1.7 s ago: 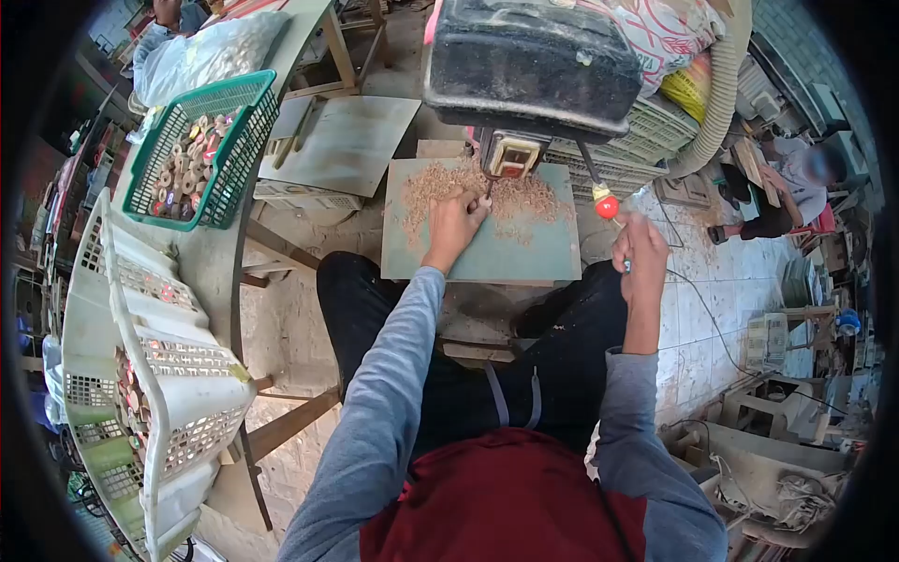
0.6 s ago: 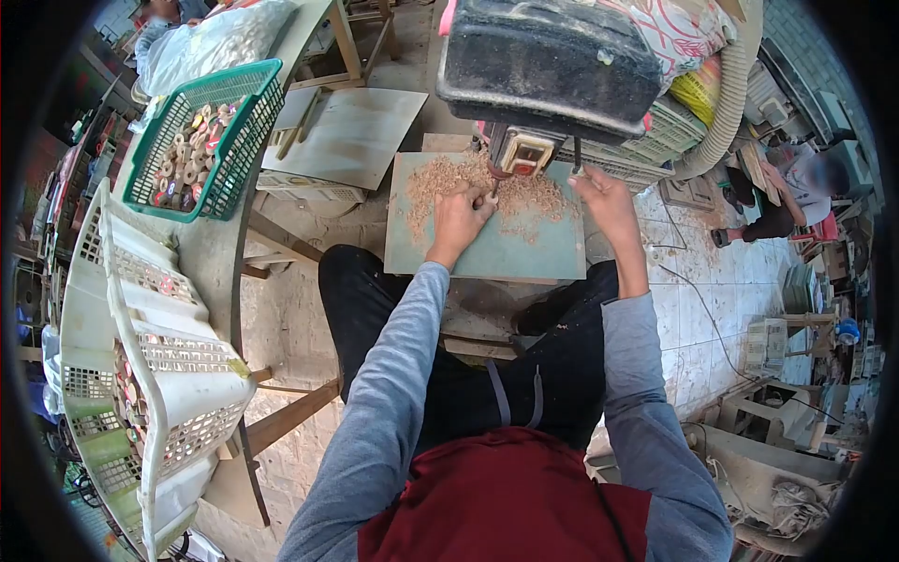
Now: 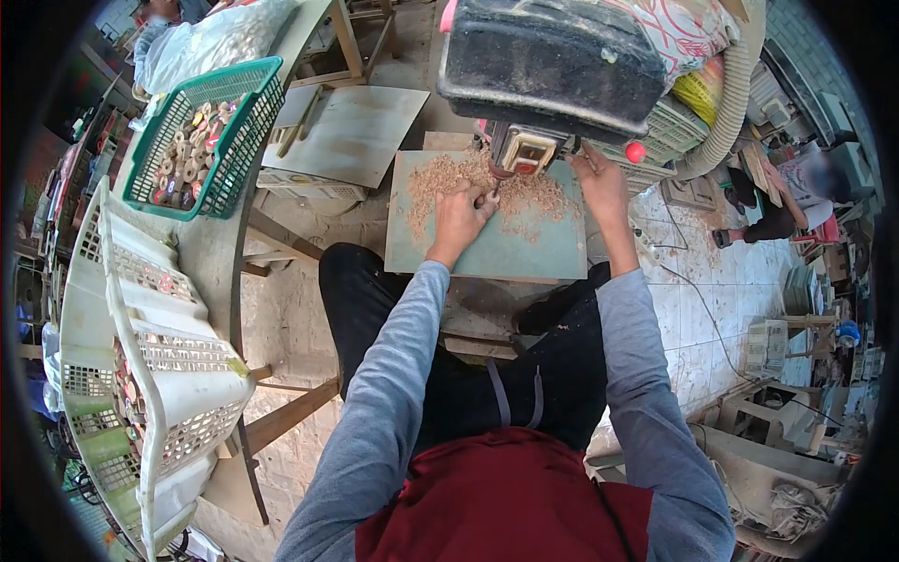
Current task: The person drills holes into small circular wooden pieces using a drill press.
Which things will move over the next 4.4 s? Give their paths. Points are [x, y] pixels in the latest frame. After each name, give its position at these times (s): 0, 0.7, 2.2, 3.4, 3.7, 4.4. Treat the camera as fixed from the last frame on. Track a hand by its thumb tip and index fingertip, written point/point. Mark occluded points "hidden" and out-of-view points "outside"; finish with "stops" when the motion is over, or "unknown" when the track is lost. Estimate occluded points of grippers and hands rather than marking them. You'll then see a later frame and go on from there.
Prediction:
drill press feed handle with red knobs: [586, 152] [594, 159] [600, 190] stops
handful of small wooden discs with colored faces: hidden hidden [604, 284] [573, 280] [578, 279] [582, 277]
left hand: [494, 204]/[487, 192] [495, 204]/[485, 194] [437, 189]/[453, 188] [481, 230]/[480, 226] [487, 241]/[475, 241] [490, 254]/[487, 233]
right hand: [572, 157]/[586, 145] [582, 119]/[591, 116] [610, 254]/[597, 247] [572, 253]/[553, 248] [578, 251]/[560, 249] [583, 250]/[565, 249]

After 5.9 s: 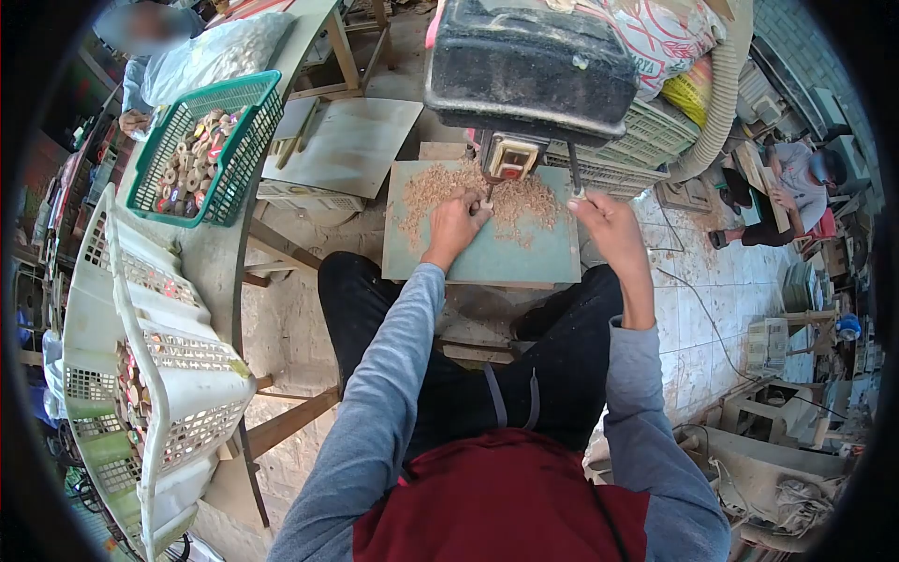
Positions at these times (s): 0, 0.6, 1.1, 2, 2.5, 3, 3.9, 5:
drill press feed handle with red knobs: [576, 183] [568, 165] [568, 161] [588, 154] [586, 160] [588, 193] stops
handful of small wooden discs with colored faces: hidden hidden hidden hidden hidden [610, 273] [582, 294] [576, 291]
left hand: [487, 215]/[480, 201] [486, 212]/[481, 197] [487, 215]/[481, 198] [490, 210]/[477, 204] [488, 212]/[478, 204] [480, 218]/[472, 211] [516, 260]/[522, 257] [482, 258]/[480, 249]
right hand: [573, 205]/[580, 207] [560, 178]/[572, 166] [560, 174]/[572, 163] [564, 141]/[571, 142] [571, 133]/[576, 134] [616, 233]/[592, 231] [580, 261]/[573, 262] [574, 250]/[559, 250]

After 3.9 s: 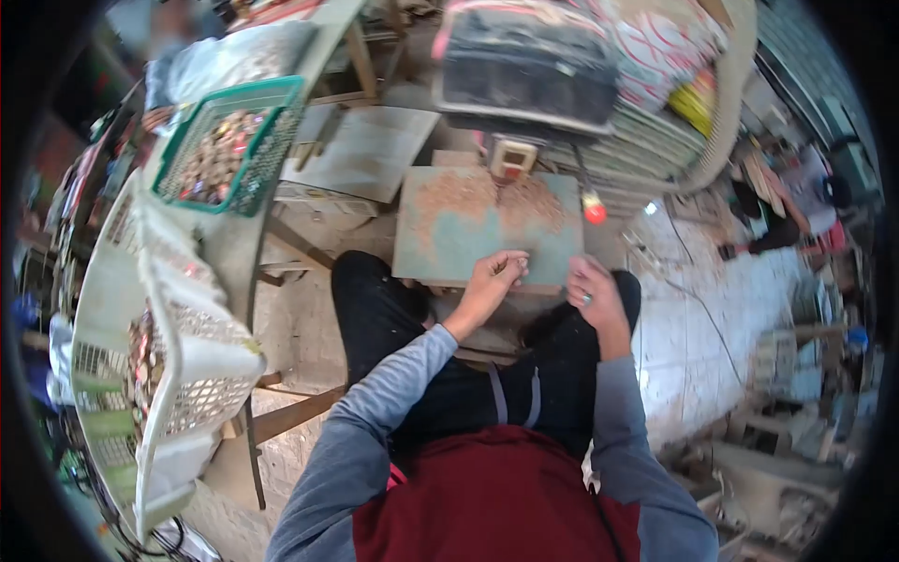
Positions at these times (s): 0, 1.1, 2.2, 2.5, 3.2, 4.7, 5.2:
drill press feed handle with red knobs: [589, 195] [589, 195] [589, 195] [589, 195] [589, 196] [580, 163] [587, 169]
small wooden disc: hidden [490, 251] [492, 224] [494, 210] stops
left hand: [520, 261]/[527, 258] [489, 259]/[487, 250] [493, 234]/[488, 220] [498, 217]/[490, 207] stops
right hand: [583, 263]/[576, 264] [578, 253]/[563, 253] [586, 252]/[575, 253] [590, 253]/[579, 254] [598, 191]/[591, 195] [563, 160]/[570, 155] [577, 132]/[580, 133]

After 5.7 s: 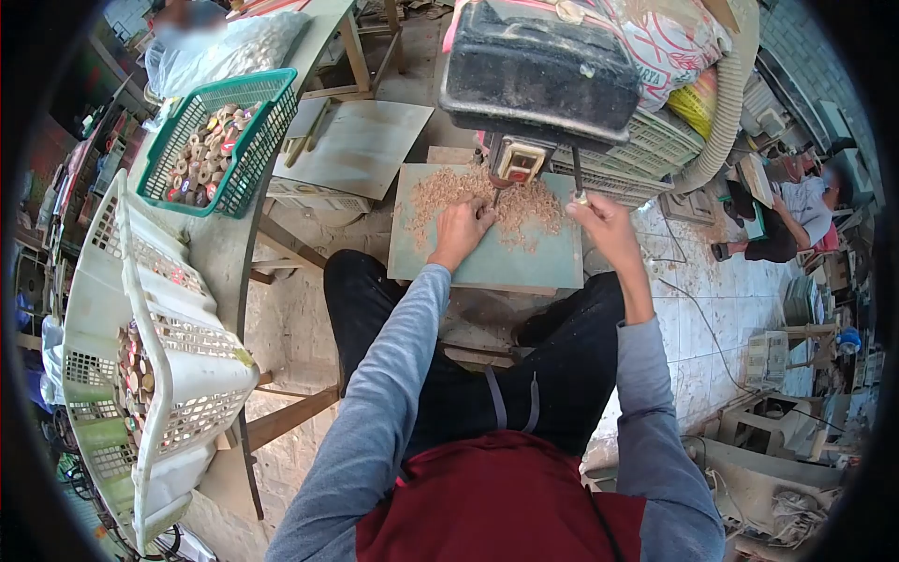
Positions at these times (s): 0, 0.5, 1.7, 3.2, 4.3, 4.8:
drill press feed handle with red knobs: [580, 188] [597, 198] [597, 198] [597, 198] [593, 195] [575, 169]
small wooden disc: [490, 209] [470, 232] hidden hidden hidden hidden
small wooden disc: hidden hidden hidden [484, 237] [491, 210] [491, 210]
handful of small wooden discs with colored faces: hidden [594, 280] [566, 296] [601, 281] hidden hidden
left hand: [492, 216]/[485, 205] [472, 243]/[466, 229] [515, 290]/[512, 272] [485, 249]/[476, 235] [492, 216]/[486, 204] [492, 219]/[486, 205]
right hand: [570, 205]/[574, 205] [618, 229]/[578, 235] [563, 277]/[554, 265] [615, 251]/[611, 255] [597, 208]/[592, 213] [565, 183]/[577, 173]

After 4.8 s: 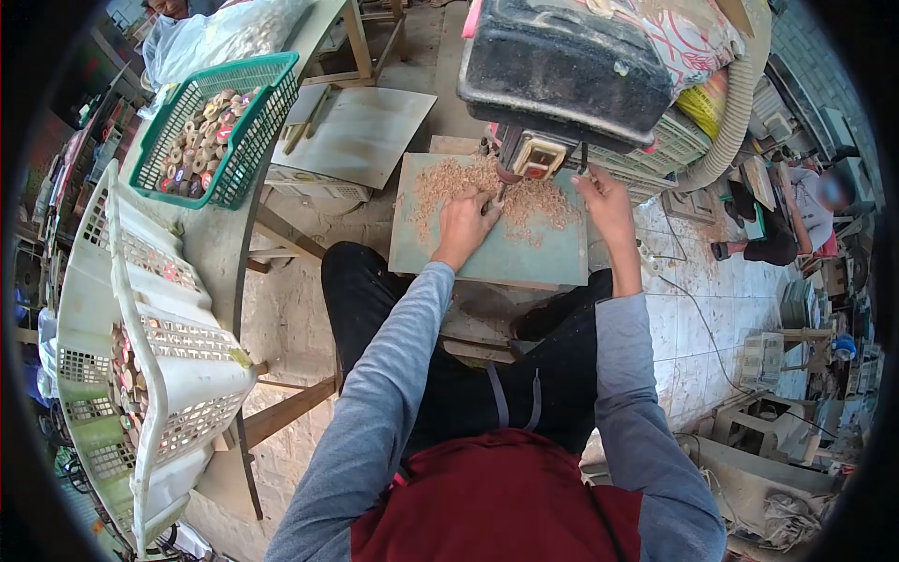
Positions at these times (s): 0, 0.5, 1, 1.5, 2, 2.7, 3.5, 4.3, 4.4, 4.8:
drill press feed handle with red knobs: [584, 164] [591, 156] [604, 162] [602, 166] [605, 198] stops
small wooden disc: hidden hidden hidden hidden hidden hidden [531, 273] [490, 236] [491, 235] [499, 204]
handful of small wooden discs with colored faces: hidden hidden hidden hidden hidden [609, 262] [545, 283] [607, 267] stops
left hand: [497, 213]/[492, 198] [498, 211]/[491, 200] [499, 209]/[491, 198] [499, 207]/[493, 196] [491, 213]/[484, 205] [425, 172]/[441, 175] [533, 268]/[521, 236] [491, 248]/[485, 231] [490, 246]/[484, 229] [499, 210]/[495, 199]
right hand: [575, 179]/[587, 169] [577, 158]/[589, 146] [583, 141]/[590, 145] [588, 134]/[593, 136] [622, 235]/[596, 235] [616, 246]/[612, 233] [532, 281]/[533, 229] [619, 245]/[620, 238] stops

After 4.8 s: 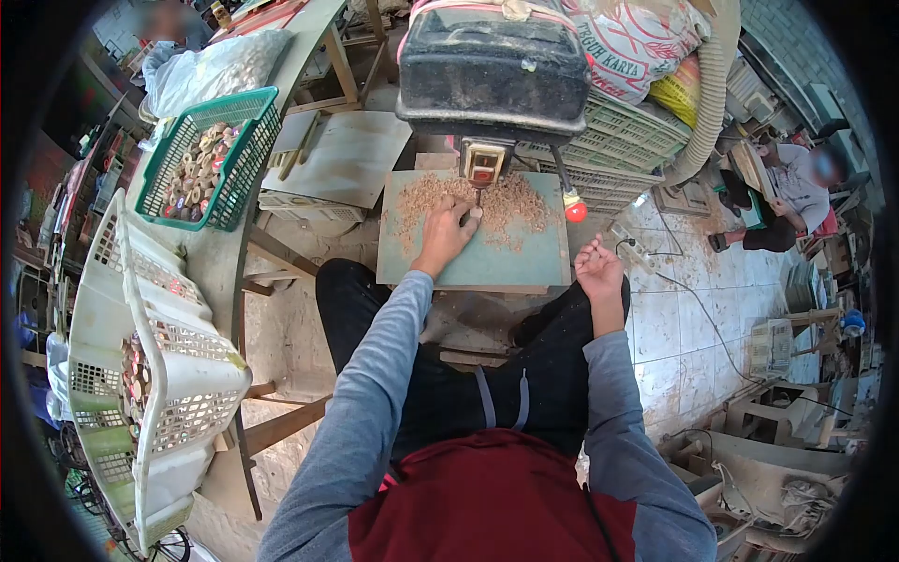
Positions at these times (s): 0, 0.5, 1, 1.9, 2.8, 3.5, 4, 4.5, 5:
drill press feed handle with red knobs: [569, 194] [572, 195] [553, 181] [574, 159] [569, 194] stops
handful of small wooden discs with colored faces: [590, 266] hidden hidden hidden hidden hidden [518, 274] stops
left hand: [476, 218]/[472, 208] [476, 222]/[471, 205] [475, 219]/[470, 203] [475, 219]/[469, 206] [475, 221]/[467, 210] [299, 140]/[338, 129] [509, 271]/[516, 271] [503, 272]/[510, 273] [511, 283]/[508, 266]
right hand: [599, 244]/[599, 234] [600, 205]/[579, 203] [545, 198]/[551, 200] [547, 154]/[555, 155] [610, 212]/[577, 214] [600, 239]/[586, 236] [524, 277]/[532, 233] [519, 283]/[519, 248] [517, 276]/[516, 271]

